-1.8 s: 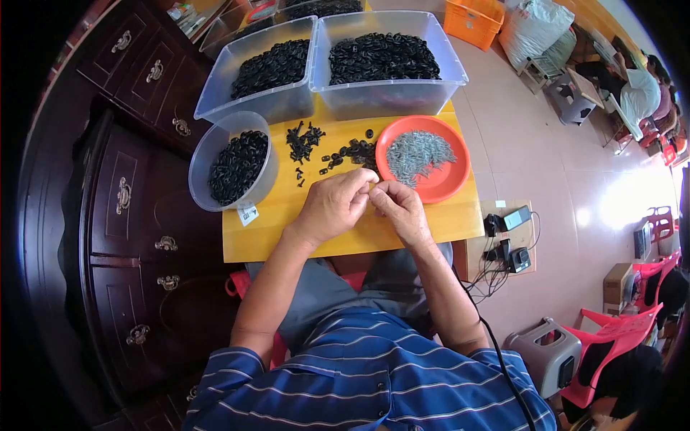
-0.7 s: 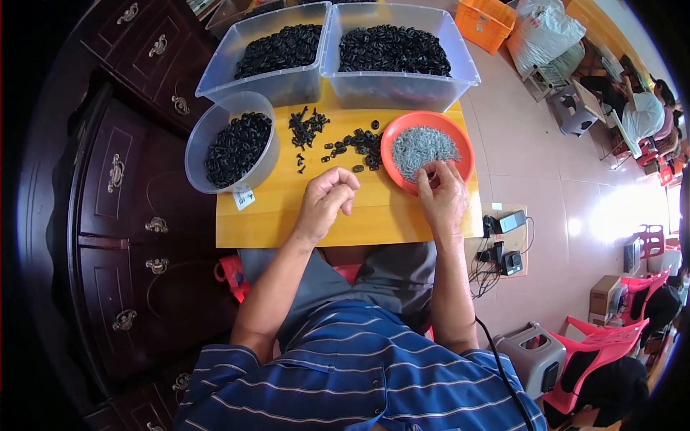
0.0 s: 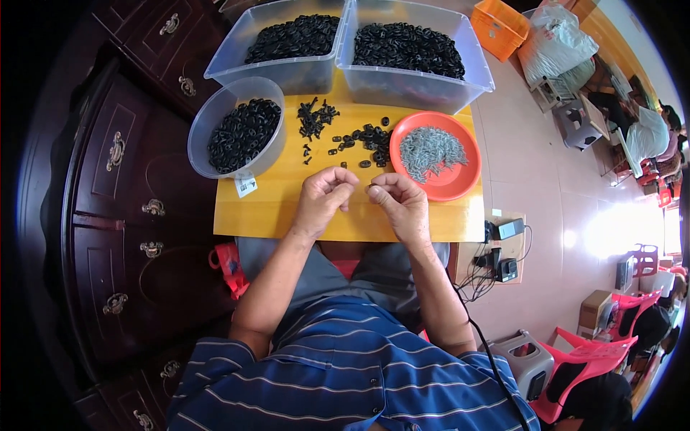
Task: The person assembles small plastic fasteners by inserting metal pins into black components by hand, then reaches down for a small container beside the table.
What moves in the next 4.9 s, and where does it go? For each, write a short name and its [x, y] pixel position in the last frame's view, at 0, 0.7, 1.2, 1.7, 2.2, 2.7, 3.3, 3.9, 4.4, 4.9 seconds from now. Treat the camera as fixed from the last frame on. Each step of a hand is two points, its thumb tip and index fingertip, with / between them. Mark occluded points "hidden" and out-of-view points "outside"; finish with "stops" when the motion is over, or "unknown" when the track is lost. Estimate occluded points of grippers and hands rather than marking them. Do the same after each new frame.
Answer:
small black plastic fastener base: [372, 184] [371, 184] [371, 185] [370, 186] [378, 182] [395, 173] [407, 170] [392, 176] stops
black oval plastic fastener cap: [364, 164] [364, 164] [364, 164] [364, 164] [364, 164] [367, 165] [411, 221] hidden hidden [396, 205]
left hand: [352, 186]/[356, 186] [361, 183]/[362, 171] [361, 184]/[363, 173] [362, 185]/[364, 175] [364, 184]/[366, 169] [364, 169]/[362, 164] [407, 224]/[411, 216] [400, 215]/[402, 210] [402, 211]/[400, 201] [394, 212]/[395, 201]
right hand: [372, 189]/[374, 184] [375, 187]/[375, 180] [374, 189]/[375, 181] [375, 189]/[375, 182] [383, 184]/[383, 176] [401, 174]/[403, 167] [411, 172]/[412, 168] [397, 179]/[398, 172] stops

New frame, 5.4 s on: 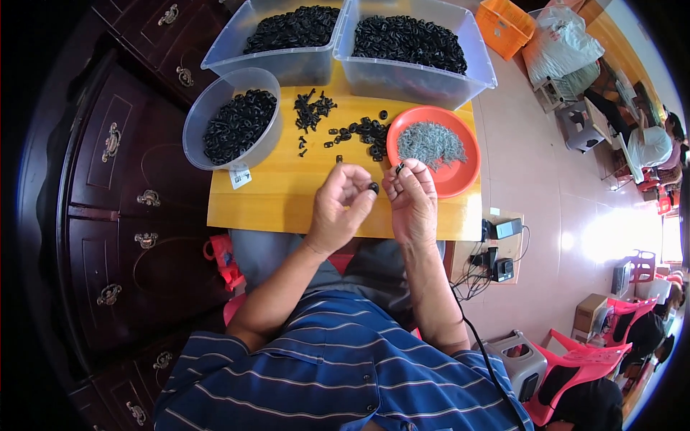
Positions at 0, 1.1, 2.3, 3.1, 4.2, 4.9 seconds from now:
small black plastic fastener base: [400, 168] [373, 181] [398, 171] [373, 179] stops
black oval plastic fastener cap: [373, 187] [360, 177] [396, 220] [350, 170] [355, 178] [357, 178]
left hand: [370, 194]/[367, 178] [355, 182]/[359, 170] [394, 225]/[397, 218] [350, 182]/[354, 163] [355, 188]/[361, 169] [357, 188]/[363, 171]
right hand: [406, 172]/[406, 164] [377, 182]/[381, 174] [403, 172]/[403, 168] [379, 180]/[380, 172] stops

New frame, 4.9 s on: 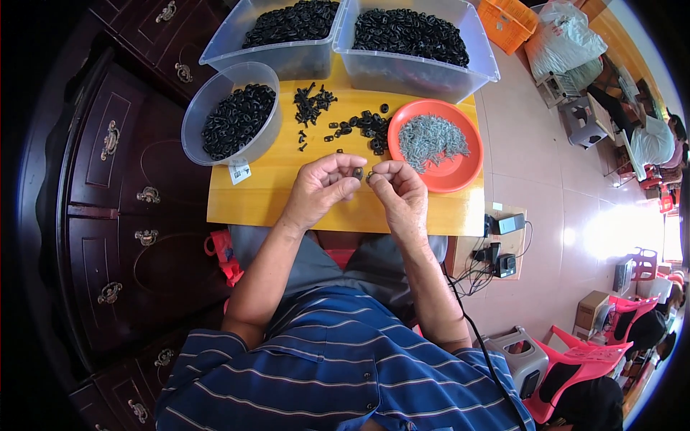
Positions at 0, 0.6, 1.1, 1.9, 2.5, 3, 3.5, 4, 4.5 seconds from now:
small black plastic fastener base: [371, 175] [367, 176] [368, 176] [367, 177] [368, 176] [367, 177] [338, 176] hidden hidden
black oval plastic fastener cap: [357, 172] [361, 175] [367, 174] [365, 177] [367, 176] [366, 177] [337, 176] hidden hidden
left hand: [357, 183]/[363, 164] [360, 185]/[369, 168] [369, 183]/[372, 154] [368, 185]/[370, 168] [368, 182]/[373, 165] [369, 182]/[373, 168] [335, 175]/[341, 168] [317, 127]/[320, 116] [344, 137]/[344, 128]
right hand: [375, 177]/[377, 170] [371, 177]/[371, 170] [375, 173]/[369, 177] [378, 172]/[369, 178] [380, 173]/[371, 180] [379, 173]/[371, 181] [353, 189]/[349, 192] [348, 199]/[350, 197] [349, 200]/[351, 198]

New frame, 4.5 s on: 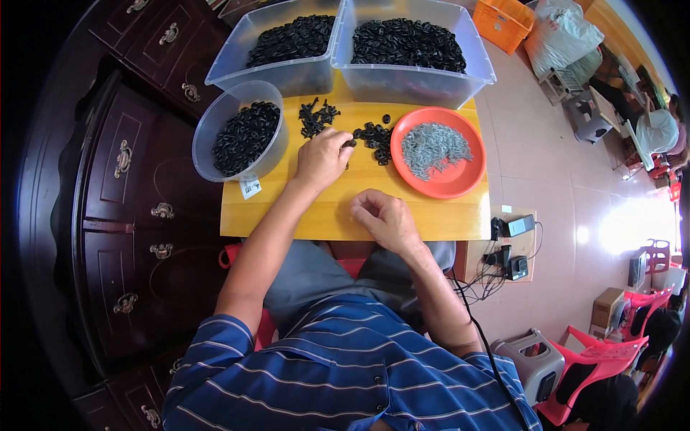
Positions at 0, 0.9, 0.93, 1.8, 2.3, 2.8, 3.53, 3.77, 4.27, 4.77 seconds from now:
left hand: [349, 148]/[349, 140] [344, 168]/[342, 159] [344, 168]/[342, 159] [385, 169]/[384, 166] [429, 170]/[426, 169] [428, 166]/[426, 167] [447, 161]/[443, 162] [444, 168]/[440, 167] [432, 169]/[432, 161] [428, 165]/[429, 159]
right hand: [356, 209]/[359, 208] [366, 198]/[367, 195] [366, 199]/[366, 196] [367, 197]/[369, 194] [353, 221]/[352, 214] [354, 220]/[352, 215] [356, 218]/[356, 212] [358, 219]/[356, 207] [355, 225]/[352, 215] [351, 223]/[353, 222]

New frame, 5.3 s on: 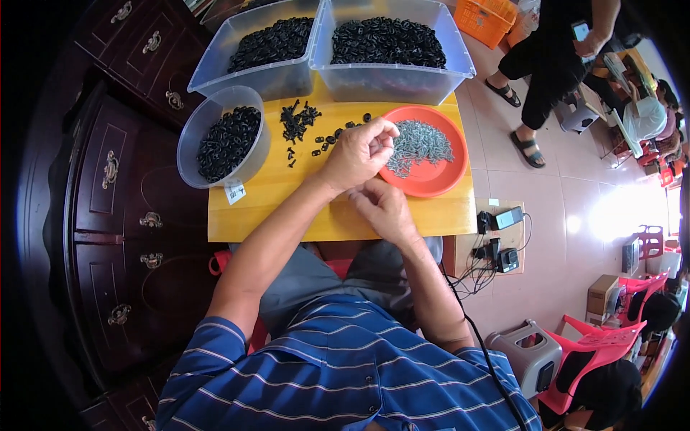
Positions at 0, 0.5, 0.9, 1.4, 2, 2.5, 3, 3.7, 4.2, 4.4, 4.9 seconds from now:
tiny metal pin: hidden hidden [369, 177] [360, 183] [349, 189] stops
left hand: [389, 148]/[394, 137] [368, 171]/[379, 156] [364, 180]/[366, 160] [344, 183]/[342, 167] [344, 186]/[341, 170] [343, 187]/[341, 172] [341, 187]/[338, 171] [339, 184]/[335, 165] [341, 185]/[338, 164] stops
right hand: [352, 198]/[352, 197] [379, 171]/[377, 174] [374, 179]/[376, 185] [415, 159]/[415, 158] [365, 183]/[362, 177] [363, 180]/[358, 178] [354, 184]/[352, 187] [358, 184]/[354, 176] stops

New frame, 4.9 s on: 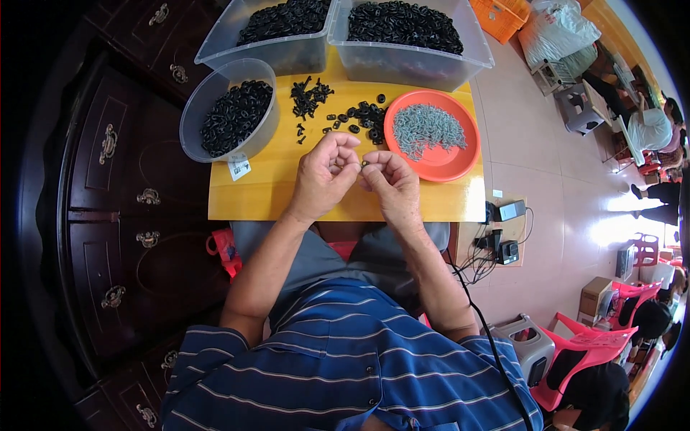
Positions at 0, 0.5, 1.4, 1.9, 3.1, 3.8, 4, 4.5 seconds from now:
small black plastic fastener base: [364, 164] [380, 154] [393, 149] [391, 151] [370, 160] [388, 151] stops
black oval plastic fastener cap: [354, 128] [354, 128] [397, 197] [392, 191] [356, 159] [373, 172] [376, 179] [384, 195]
tiny metal pin: [361, 166] [376, 157] hidden hidden hidden hidden hidden hidden
left hand: [356, 164]/[356, 144] [350, 144]/[352, 126] [393, 199]/[398, 191] [389, 196]/[394, 184] [354, 169]/[359, 150] [371, 178]/[372, 164] [394, 198]/[393, 189] [378, 202]/[387, 191]
right hand: [367, 167]/[367, 158] [383, 157]/[382, 148] [396, 153]/[396, 146] [396, 154]/[397, 146] [373, 164]/[373, 154] [393, 156]/[391, 147] stops

